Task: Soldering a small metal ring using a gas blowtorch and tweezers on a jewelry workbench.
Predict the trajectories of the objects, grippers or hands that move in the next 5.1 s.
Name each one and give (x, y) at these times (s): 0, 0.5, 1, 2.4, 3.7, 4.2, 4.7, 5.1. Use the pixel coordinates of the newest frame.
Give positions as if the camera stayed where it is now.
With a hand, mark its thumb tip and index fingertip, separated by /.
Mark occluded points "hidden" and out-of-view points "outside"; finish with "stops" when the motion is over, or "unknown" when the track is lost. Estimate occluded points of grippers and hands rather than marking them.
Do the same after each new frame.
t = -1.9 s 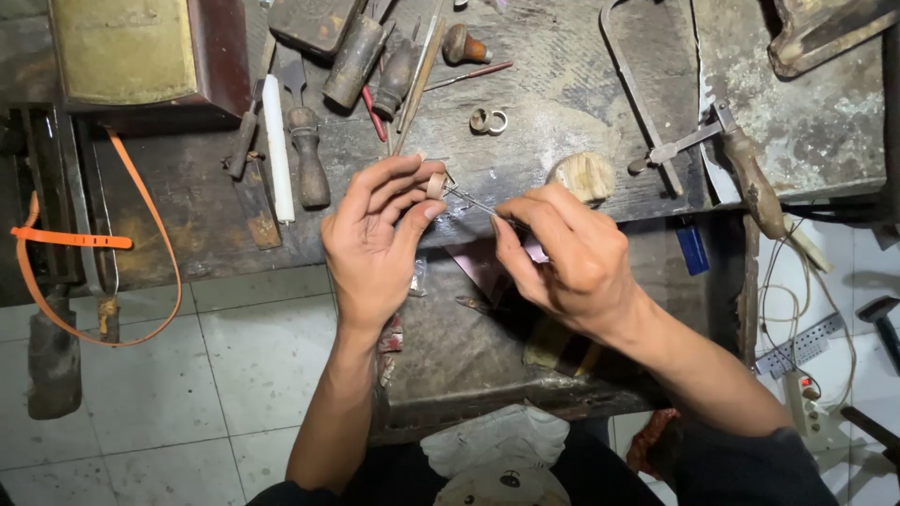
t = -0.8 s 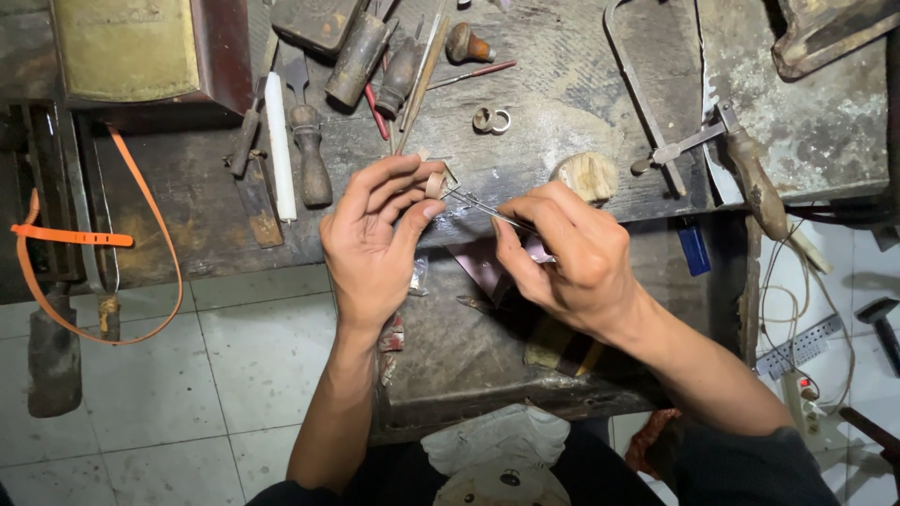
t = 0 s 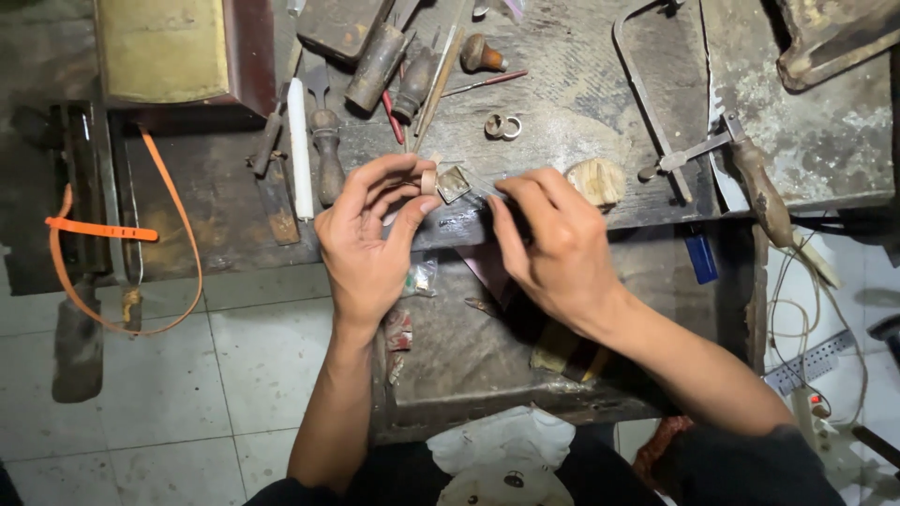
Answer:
small metal ring band: (429, 181) (444, 186) (547, 223) (848, 56) hidden hidden hidden (818, 56)
steel tweezers: (485, 201) (475, 133) (481, 145) stops
left hand: (436, 194)/(412, 158) (450, 197)/(426, 157) (544, 237)/(536, 209) (522, 328)/(527, 320) (524, 329)/(526, 310) (513, 326)/(539, 314) (527, 352)/(542, 333) (536, 346)/(552, 325)
right hand: (493, 194)/(495, 189) (474, 179)/(476, 180) (553, 232)/(557, 234) (871, 43)/(864, 54) unknown

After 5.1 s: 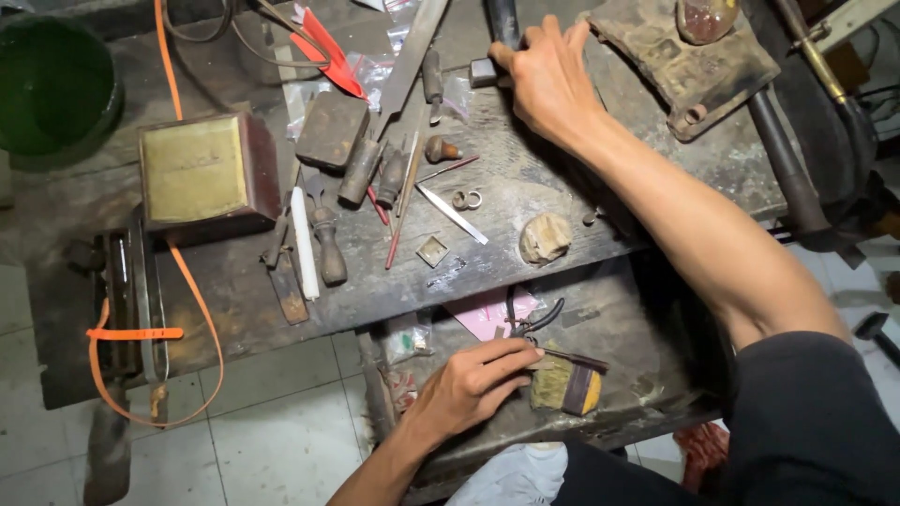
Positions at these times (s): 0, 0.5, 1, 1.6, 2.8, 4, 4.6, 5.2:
steel-headed hammer with dark handle: (495, 67) (514, 65) stops
brass gas blowtorch: (814, 56) (814, 56) (814, 56) (814, 56) (867, 72) (726, 270) (783, 257) (827, 238)
blue lighter: (657, 282) (657, 282) (657, 282) (657, 282) (657, 282) (668, 284) (676, 296) (723, 228)
left hand: (528, 377)/(537, 354) (593, 403)/(630, 391) (469, 390)/(481, 357) (458, 435)/(462, 418) (511, 360)/(531, 352) (768, 343)/(768, 341) (802, 339)/(788, 333) (786, 350)/(798, 319)
right hand: (523, 55)/(501, 48) (482, 297)/(497, 285) (606, 398)/(597, 384) (616, 442)/(618, 431) (854, 60)/(859, 96) (679, 292)/(670, 290) (672, 322)/(665, 307) (833, 214)/(792, 224)

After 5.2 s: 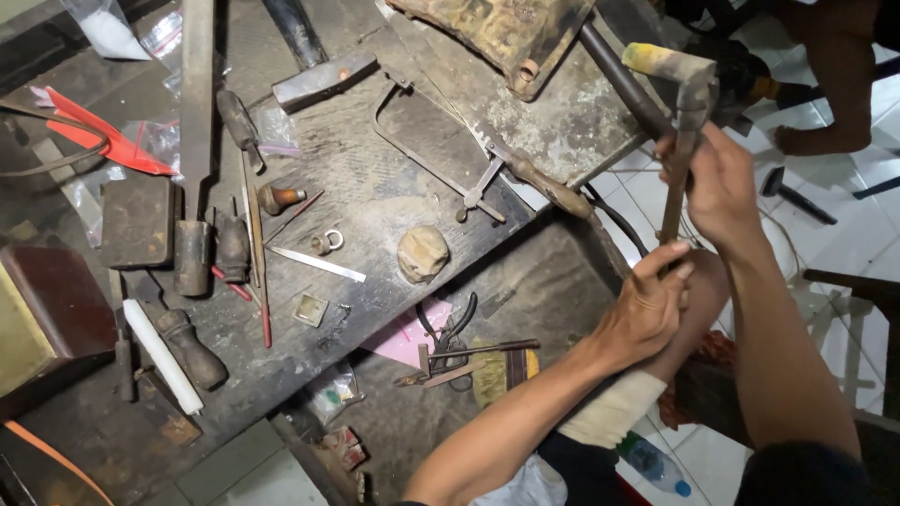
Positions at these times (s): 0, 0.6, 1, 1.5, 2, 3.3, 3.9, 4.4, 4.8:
brass gas blowtorch: (681, 169) (671, 160) (649, 167) (633, 156) (629, 155) (627, 149) stops
blue lighter: (598, 175) (619, 77) (610, 220) (547, 258) stops
left hand: (684, 277)/(684, 248) (685, 270)/(683, 243) (685, 265)/(670, 234) (676, 260)/(644, 216) (643, 346)/(650, 267) (472, 351)/(501, 331) (471, 348)/(494, 335) stops
right hand: (687, 133)/(657, 152) (600, 86)/(610, 72) (609, 226)/(602, 207) (669, 238)/(657, 223) (657, 212)/(679, 186) (661, 216)/(672, 202) stops

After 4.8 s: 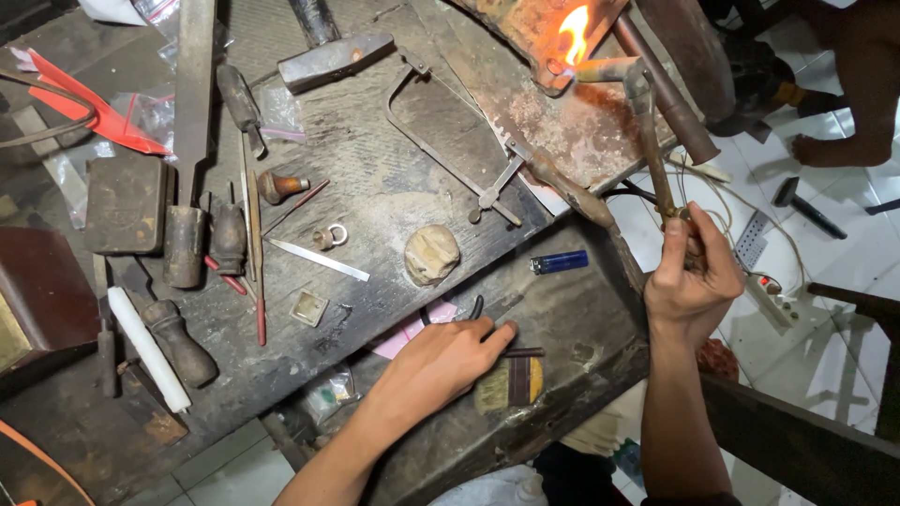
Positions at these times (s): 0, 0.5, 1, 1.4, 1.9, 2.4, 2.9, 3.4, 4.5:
brass gas blowtorch: (652, 150) (656, 149) (657, 149) (661, 147) (664, 148) (668, 147) (683, 147) (692, 150) (677, 151)
right hand: (680, 223)/(694, 206) (684, 224)/(697, 208) (685, 222)/(699, 209) (687, 224)/(705, 210) (691, 224)/(707, 213) (692, 225)/(707, 212) (700, 229)/(715, 212) (706, 233)/(721, 217) (701, 229)/(712, 212)

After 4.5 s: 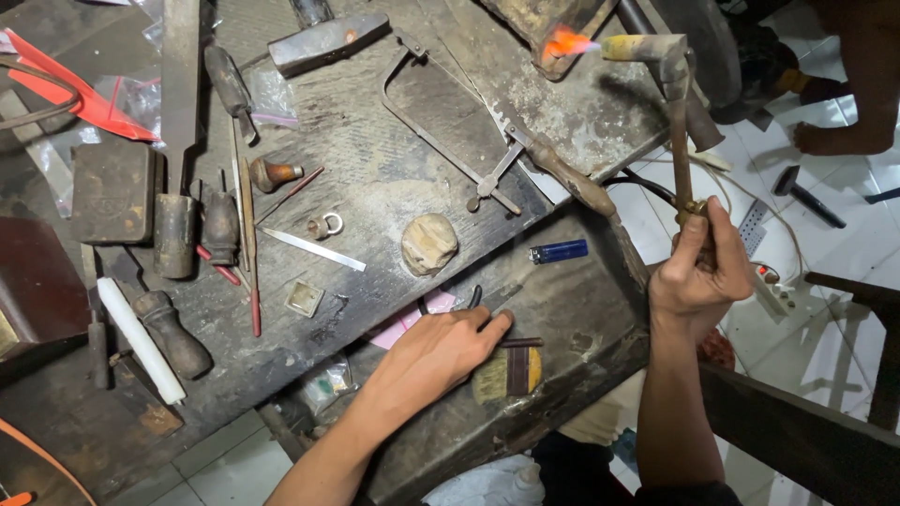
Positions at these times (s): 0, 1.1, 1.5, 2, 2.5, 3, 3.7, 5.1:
left hand: (468, 335)/(489, 331) (464, 336)/(488, 325) (470, 338)/(489, 328) (463, 336)/(483, 333) (466, 337)/(486, 329) (461, 342)/(485, 336) (475, 340)/(464, 364) (469, 337)/(464, 350)

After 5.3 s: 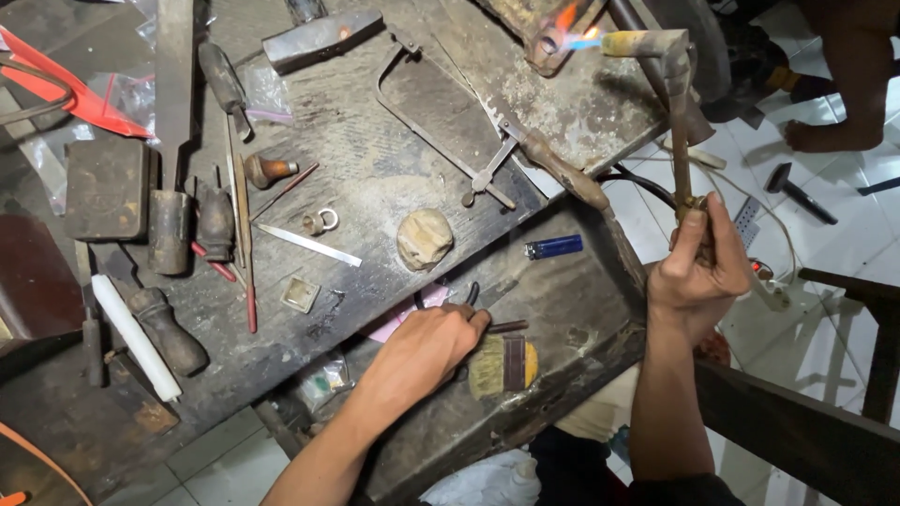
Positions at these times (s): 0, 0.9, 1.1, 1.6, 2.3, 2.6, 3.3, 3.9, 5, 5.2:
left hand: (472, 335)/(468, 342) (468, 333)/(477, 334) (480, 331)/(477, 340) (457, 337)/(482, 328) (450, 338)/(492, 322) (463, 339)/(501, 317) (454, 334)/(500, 302) (461, 325)/(496, 309) (462, 334)/(506, 305) (453, 338)/(509, 305)

